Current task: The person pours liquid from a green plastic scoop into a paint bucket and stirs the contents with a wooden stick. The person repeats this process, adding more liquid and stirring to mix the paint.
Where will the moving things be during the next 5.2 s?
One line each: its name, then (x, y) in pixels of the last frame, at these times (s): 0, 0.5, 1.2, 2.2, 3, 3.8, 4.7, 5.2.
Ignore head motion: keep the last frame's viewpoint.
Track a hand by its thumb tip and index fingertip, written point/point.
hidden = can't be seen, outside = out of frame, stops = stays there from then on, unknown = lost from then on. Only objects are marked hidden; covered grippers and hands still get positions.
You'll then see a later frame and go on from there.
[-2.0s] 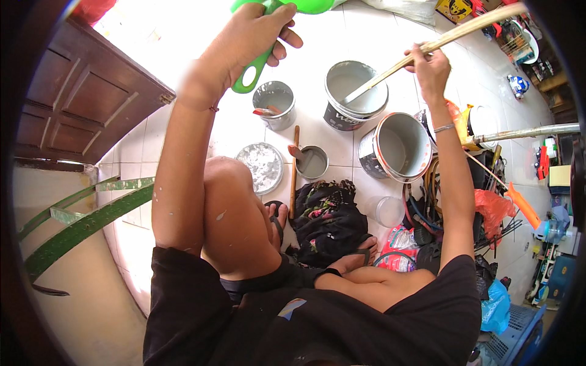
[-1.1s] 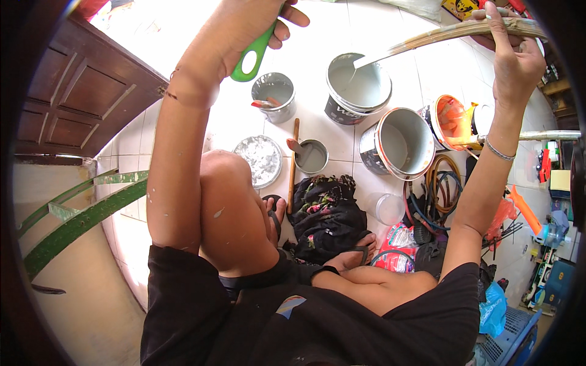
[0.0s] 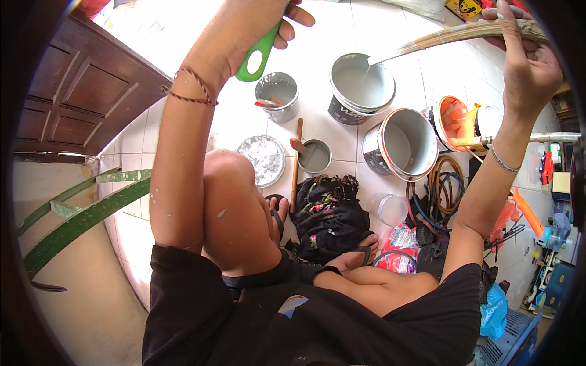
green plastic scoop: (261, 49) (262, 48) (263, 47) outside outside outside outside outside
long wooden stirring stick: (465, 32) (466, 32) (464, 32) (434, 38) (427, 48) (437, 57) (420, 26) (440, 33)
left hand: outside outside outside outside/(304, 9) outside/(334, 19) (327, 12)/outside outside/(280, 2) outside
right hand: (501, 2)/(503, 4) (504, 5)/(507, 6) (496, 1)/(496, 2) (410, 41)/(413, 45) (410, 46)/(415, 49) (422, 53)/(424, 56) (385, 55)/(386, 55) (386, 70)/(394, 60)

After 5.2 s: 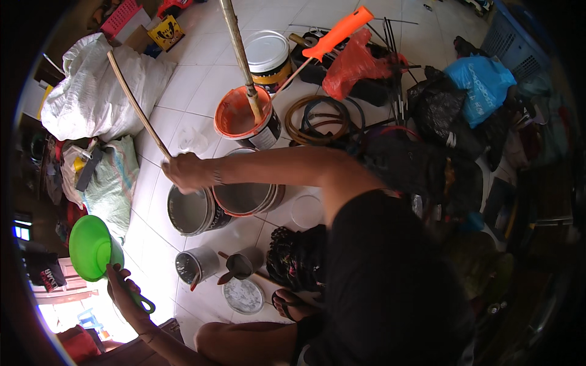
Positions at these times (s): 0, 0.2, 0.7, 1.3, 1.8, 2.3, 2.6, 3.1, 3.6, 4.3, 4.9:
green plastic scoop: (96, 252) (93, 260) (86, 286) hidden hidden (92, 306) (90, 305) (88, 281) (89, 256) (86, 270) (96, 277)
long wooden stirring stick: (148, 126) (151, 119) (151, 119) (151, 119) (151, 119) (151, 119) (151, 119) (151, 119) (151, 119) (134, 174) (144, 173)
Y-shaped metal socket wrench: hidden hidden hidden (355, 23) outside outside outside outside outside hidden hidden
left hand: (106, 267)/(115, 266) (106, 276)/(117, 271) (100, 301)/(107, 295) unknown
right hand: (181, 182)/(175, 171) (283, 152)/(292, 145) (354, 45)/(353, 39) (352, 27)/(356, 19) outside outside outside (265, 6)/(255, 5) (165, 149)/(183, 126) (152, 187)/(154, 179) (159, 191)/(159, 185)

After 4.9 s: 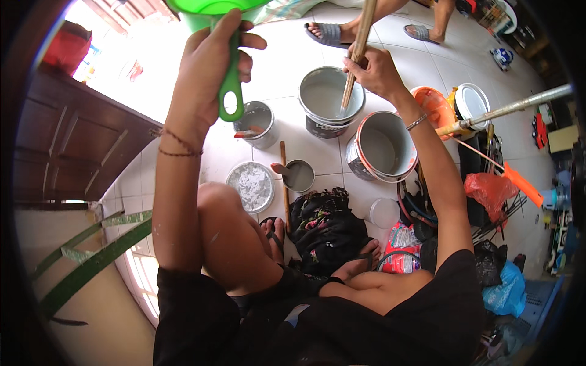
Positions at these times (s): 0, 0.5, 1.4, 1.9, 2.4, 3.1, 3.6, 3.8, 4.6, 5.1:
green plastic scoop: (218, 11) (241, 22) (268, 43) (277, 45) (276, 44) (281, 41) (281, 40) (282, 39) (278, 37) (273, 37)
long wooden stirring stick: (362, 38) (366, 36) (378, 35) (375, 40) (366, 41) (391, 33) (390, 32) (375, 36) (378, 34) (412, 32)
left hand: (238, 13)/(249, 28) (249, 23)/(255, 38) (283, 59)/(280, 75) (286, 59)/(284, 77) (288, 55)/(282, 68) (285, 51)/(282, 52) (286, 52)/(282, 55) (284, 52)/(281, 52) (280, 48)/(276, 46) (260, 39)/(257, 38)
right hand: (344, 60)/(347, 57) (343, 61)/(348, 59) (352, 59)/(359, 60) (350, 57)/(357, 55) (348, 55)/(355, 54) (354, 52)/(357, 50) (352, 55)/(356, 53) (349, 57)/(354, 61) (351, 60)/(355, 56) (403, 19)/(404, 15)

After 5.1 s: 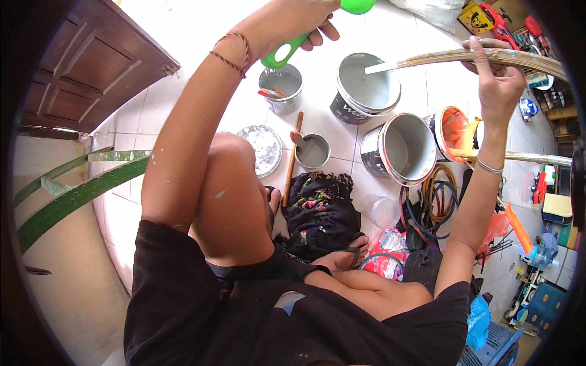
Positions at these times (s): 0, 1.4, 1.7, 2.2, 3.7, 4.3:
green plastic scoop: (346, 5) (357, 13) (358, 12) (293, 50) (296, 51) (298, 47)
long wooden stirring stick: (467, 56) (479, 62) (478, 60) (446, 50) (473, 73) (471, 73)
left hand: (336, 1)/(326, 1) (345, 8)/(331, 9) (346, 8)/(329, 9) (343, 4)/(331, 5) (349, 5)/(336, 12) (350, 3)/(337, 9)
right hand: (471, 43)/(473, 40) (517, 56)/(517, 45) (515, 53)/(514, 43) (421, 48)/(424, 49) (498, 64)/(498, 57) (484, 59)/(483, 55)

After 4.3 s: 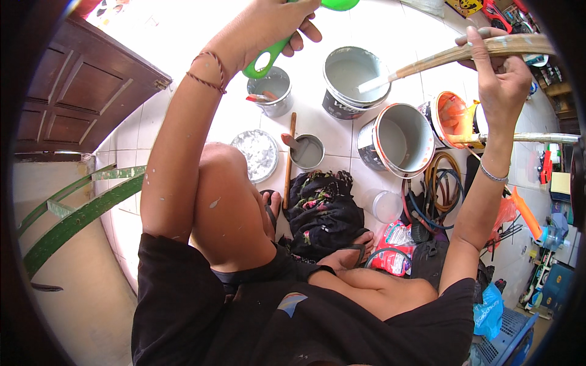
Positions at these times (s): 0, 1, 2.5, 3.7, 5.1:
green plastic scoop: (273, 50) (325, 4) stops
long wooden stirring stick: (458, 53) (461, 39) (456, 34) (457, 34) (462, 35)
right hand: (469, 35)/(469, 31) (446, 28)/(448, 23) (442, 23)/(444, 19) (443, 21)/(446, 18) (447, 23)/(453, 20)

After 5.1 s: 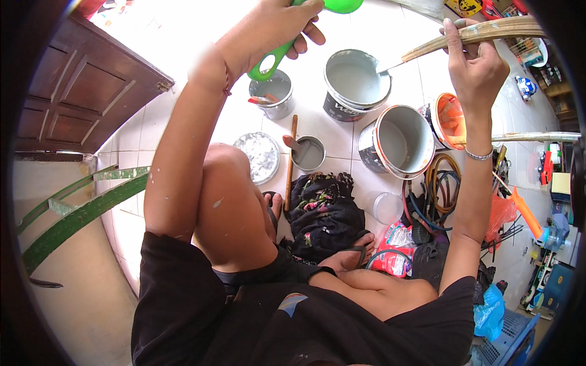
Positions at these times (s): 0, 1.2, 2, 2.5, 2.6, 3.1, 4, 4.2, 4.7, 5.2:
green plastic scoop: (328, 5) (311, 3) (312, 1) (324, 5) (319, 4) (278, 50) (277, 31) (278, 36) outside (224, 17)
long wooden stirring stick: (460, 37) (448, 48) (451, 48) (458, 47) (452, 44) (436, 48) (402, 31) (416, 37) (429, 30) (430, 26)
left hand: (317, 4)/(308, 9) (317, 3)/(303, 19) (309, 2)/(298, 15) (319, 2)/(305, 16) (321, 1)/(305, 15) outside/(308, 16) outside outside outside/(325, 6) (282, 35)/(302, 59)
right hand: (445, 25)/(451, 22) (465, 29)/(467, 29) (462, 32)/(464, 34) (457, 36)/(458, 34) (453, 35)/(455, 34) (432, 36)/(437, 37) (398, 27)/(399, 30) (407, 36)/(407, 36) (401, 52)/(404, 49) (440, 98)/(438, 103)

